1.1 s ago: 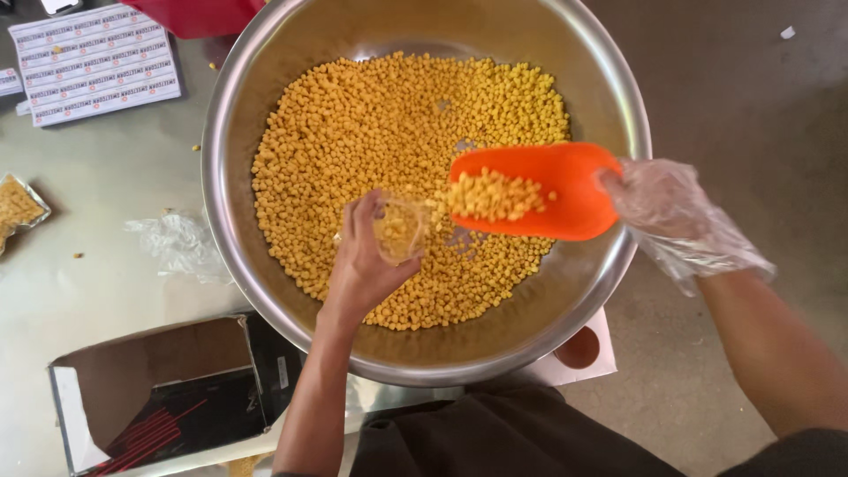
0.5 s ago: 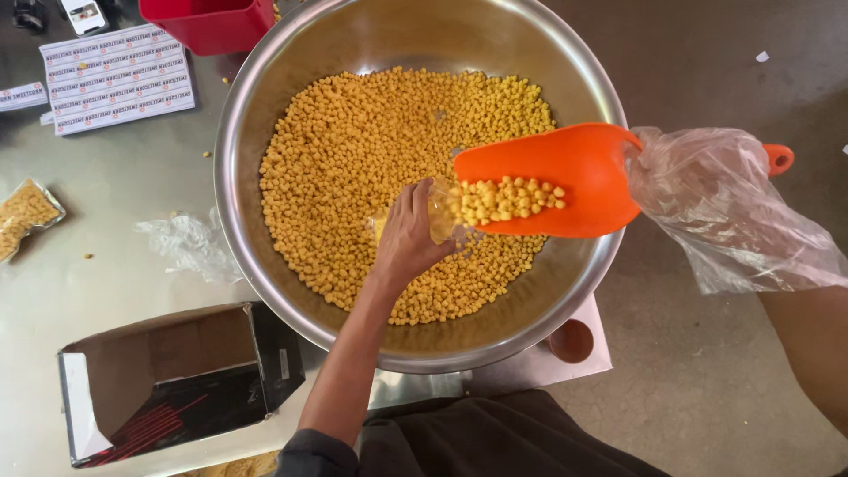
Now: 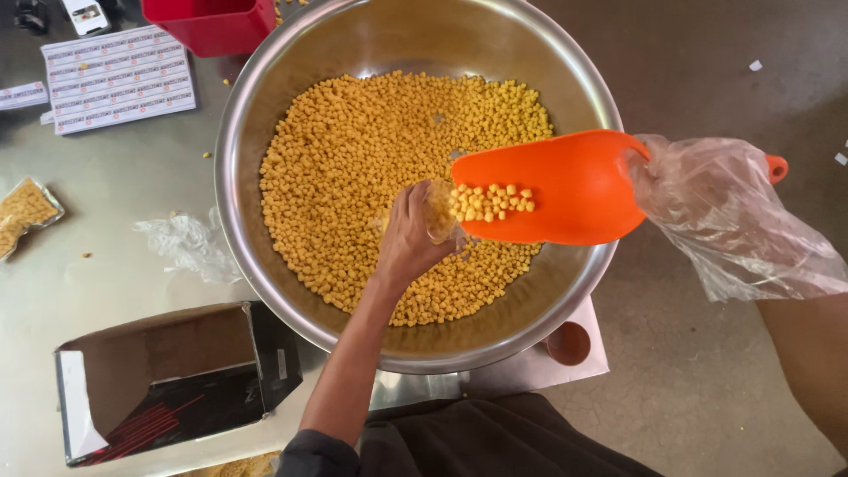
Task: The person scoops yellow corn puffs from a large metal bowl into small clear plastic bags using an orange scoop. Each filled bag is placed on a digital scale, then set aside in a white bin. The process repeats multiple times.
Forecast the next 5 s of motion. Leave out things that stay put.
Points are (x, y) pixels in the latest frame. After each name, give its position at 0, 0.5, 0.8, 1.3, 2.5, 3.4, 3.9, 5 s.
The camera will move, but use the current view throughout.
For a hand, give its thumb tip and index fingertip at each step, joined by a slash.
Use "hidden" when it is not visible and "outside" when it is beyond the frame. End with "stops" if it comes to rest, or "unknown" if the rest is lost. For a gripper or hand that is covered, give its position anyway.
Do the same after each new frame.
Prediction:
orange plastic scoop: (556, 188) (545, 193) (545, 171) (454, 233) (455, 227) (428, 228) stops
clear plastic bag of corn puffs: (435, 216) (428, 216) (395, 212) (400, 252) (429, 287) (459, 257) (380, 248) (183, 336)
left hand: (458, 246)/(426, 182) (452, 243)/(416, 182) (424, 224)/(371, 187) (437, 255)/(369, 219) (429, 273)/(441, 267) (423, 314)/(396, 265) (349, 448)/(341, 430) (244, 451)/(245, 442)
right hand: (657, 176)/(647, 139) (630, 166)/(639, 144) (618, 157)/(629, 146) (482, 230)/(497, 215) (514, 245)/(503, 207) (498, 256)/(490, 251) (373, 269)/(370, 254) (141, 346)/(140, 322)

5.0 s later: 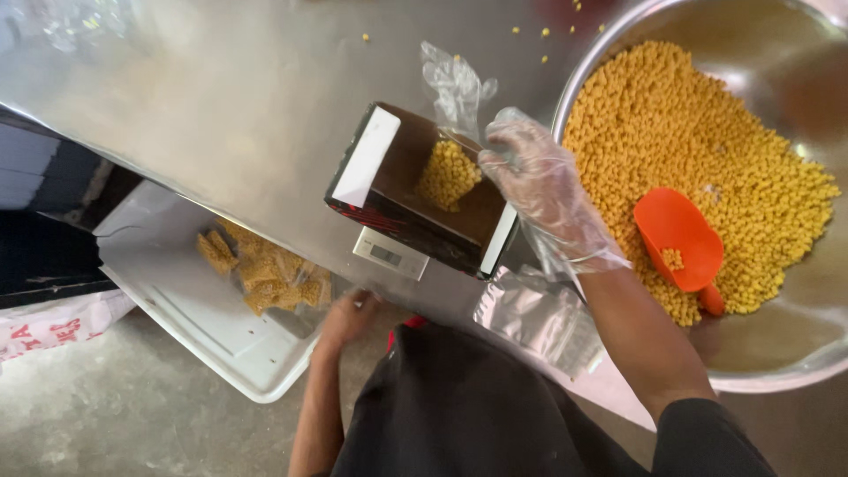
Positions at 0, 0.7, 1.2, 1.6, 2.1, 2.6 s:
clear plastic bag of corn puffs: (452, 172) (449, 170) (449, 170) (448, 171) (654, 234) (671, 267)
left hand: (381, 292)/(374, 285) (255, 246)/(267, 255) (255, 245)/(261, 255) (249, 246)/(234, 250) (630, 275)/(617, 188) (680, 303)/(674, 221)
right hand: (482, 160)/(488, 139) (540, 189)/(544, 171) (477, 169)/(490, 137) (465, 163)/(469, 158) (771, 225)/(760, 205) outside/(837, 288)

